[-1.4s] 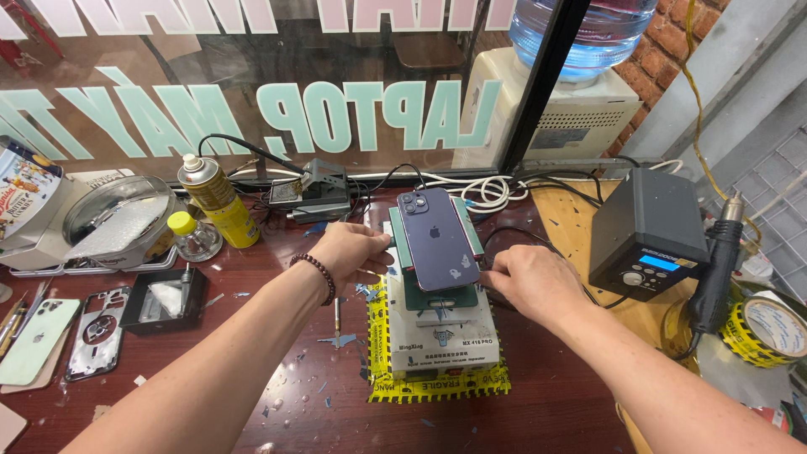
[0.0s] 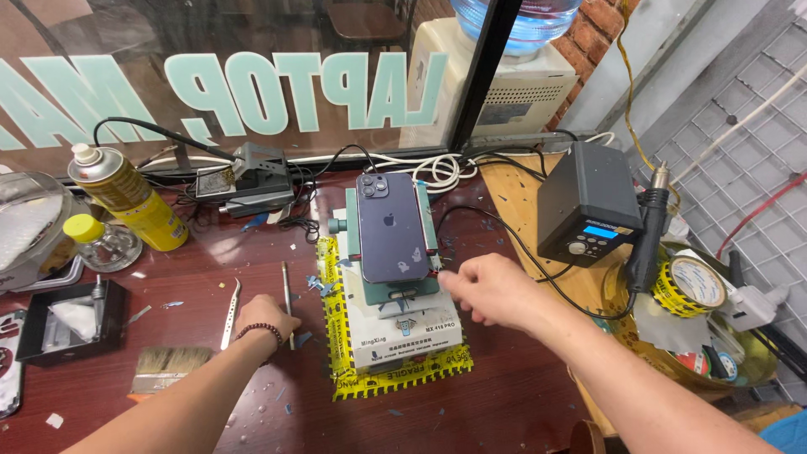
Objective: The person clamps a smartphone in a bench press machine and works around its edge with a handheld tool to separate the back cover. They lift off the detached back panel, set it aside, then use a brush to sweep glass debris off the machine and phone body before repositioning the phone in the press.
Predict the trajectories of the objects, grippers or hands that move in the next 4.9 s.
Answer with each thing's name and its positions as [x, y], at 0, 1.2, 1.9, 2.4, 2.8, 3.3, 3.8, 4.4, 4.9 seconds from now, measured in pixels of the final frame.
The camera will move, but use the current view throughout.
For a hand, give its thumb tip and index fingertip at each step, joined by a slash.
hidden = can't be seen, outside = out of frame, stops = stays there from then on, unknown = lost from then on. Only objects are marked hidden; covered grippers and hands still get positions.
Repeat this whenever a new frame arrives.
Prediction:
orange-handled paintbrush: [161, 382] [161, 382] [161, 382] [163, 394] [188, 318] [322, 181] [376, 198] [411, 168] [420, 138]
metal craft knife: [288, 303] [346, 240] [271, 240] [250, 224] [368, 231] [498, 194] [454, 186] [448, 144] [456, 114]
metal tweezers: [231, 315] [246, 292] [150, 311] [40, 334] stops
left hand: [294, 322]/[281, 321] [251, 305]/[237, 312] [124, 328]/[106, 330] [204, 419]/[156, 418] [239, 337]/[249, 340] [305, 206]/[311, 197] [335, 239]/[332, 213] [317, 169]/[329, 184] [348, 220]/[341, 217]
right hand: [444, 275]/[466, 298] [326, 258]/[326, 262] [275, 257]/[274, 261] [274, 268]/[268, 207] [375, 218]/[365, 195] [494, 202]/[494, 169] [427, 205]/[425, 188] [408, 164]/[404, 161] [431, 125]/[438, 129]

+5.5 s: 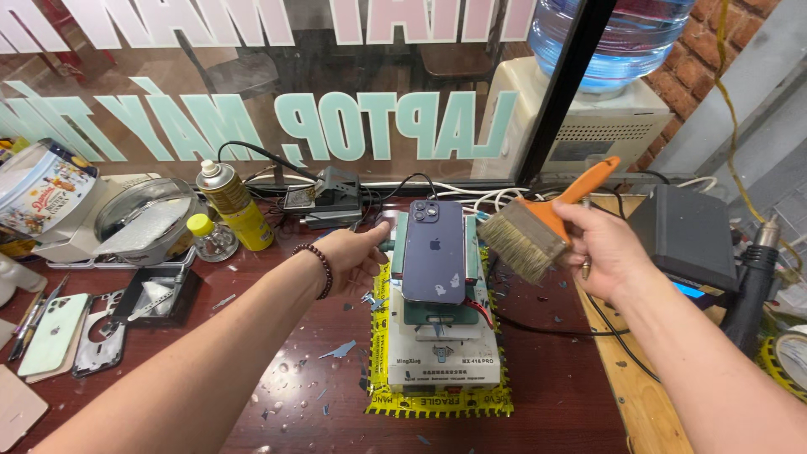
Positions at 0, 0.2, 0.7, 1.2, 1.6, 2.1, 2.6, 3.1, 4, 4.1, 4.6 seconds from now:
orange-handled paintbrush: [545, 219] [528, 239] [567, 259] [508, 242] [507, 226] [493, 217] [541, 242] [578, 250] [565, 244] [568, 234] [401, 172]
metal craft knife: [586, 240] [571, 248] [610, 249] [529, 247] [534, 227] [507, 221] [577, 234] [625, 247] [602, 248] [606, 238] [435, 180]
left hand: [385, 225]/[379, 261] [392, 231]/[385, 254] [393, 237]/[392, 242] [386, 237]/[383, 255] [377, 242]/[369, 261] [373, 243]/[368, 263] [382, 237]/[378, 251] [439, 238]/[437, 257] [420, 242]/[419, 257] [418, 243]/[414, 250] [410, 210]/[416, 182]
right hand: [561, 204]/[562, 214] [544, 222]/[551, 235] [570, 252]/[573, 259] [499, 251]/[506, 259] [506, 225]/[512, 233] [483, 219]/[490, 226] [544, 233]/[550, 245] [575, 243]/[586, 250] [560, 247]/[573, 245] [560, 232]/[572, 234] [411, 200]/[429, 198]

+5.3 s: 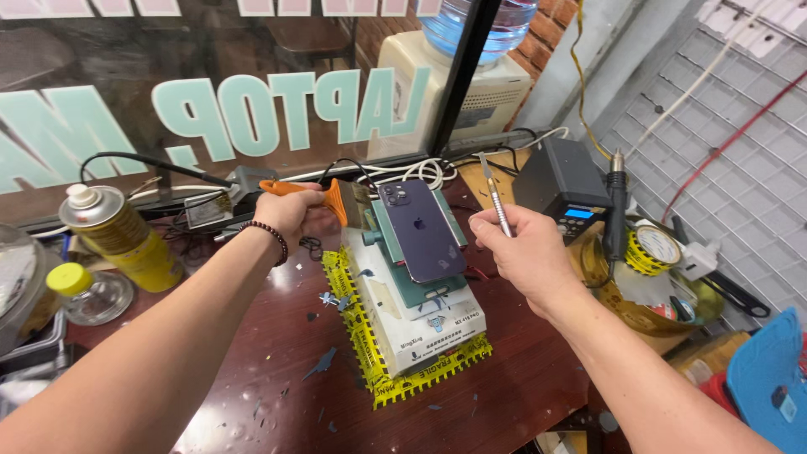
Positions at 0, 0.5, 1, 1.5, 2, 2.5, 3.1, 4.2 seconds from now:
orange-handled paintbrush: [328, 201] [333, 209] [340, 257] [327, 314] [404, 331] [260, 332] [308, 370] [165, 293]
metal craft knife: [498, 208] [503, 211] [491, 216] [511, 237] [481, 238] [466, 226] [481, 234] [463, 215]
left hand: [321, 194]/[322, 189] [330, 199]/[332, 198] [340, 250]/[339, 248] [306, 302]/[311, 294] [395, 328]/[386, 317] [247, 332]/[243, 321] [298, 364]/[302, 349] [184, 293]/[175, 291]
right hand: [477, 223]/[473, 227] [482, 228]/[477, 230] [471, 230]/[466, 232] [489, 251]/[485, 253] [467, 258]/[463, 261] [451, 245]/[445, 250] [463, 254]/[458, 257] [441, 234]/[436, 233]

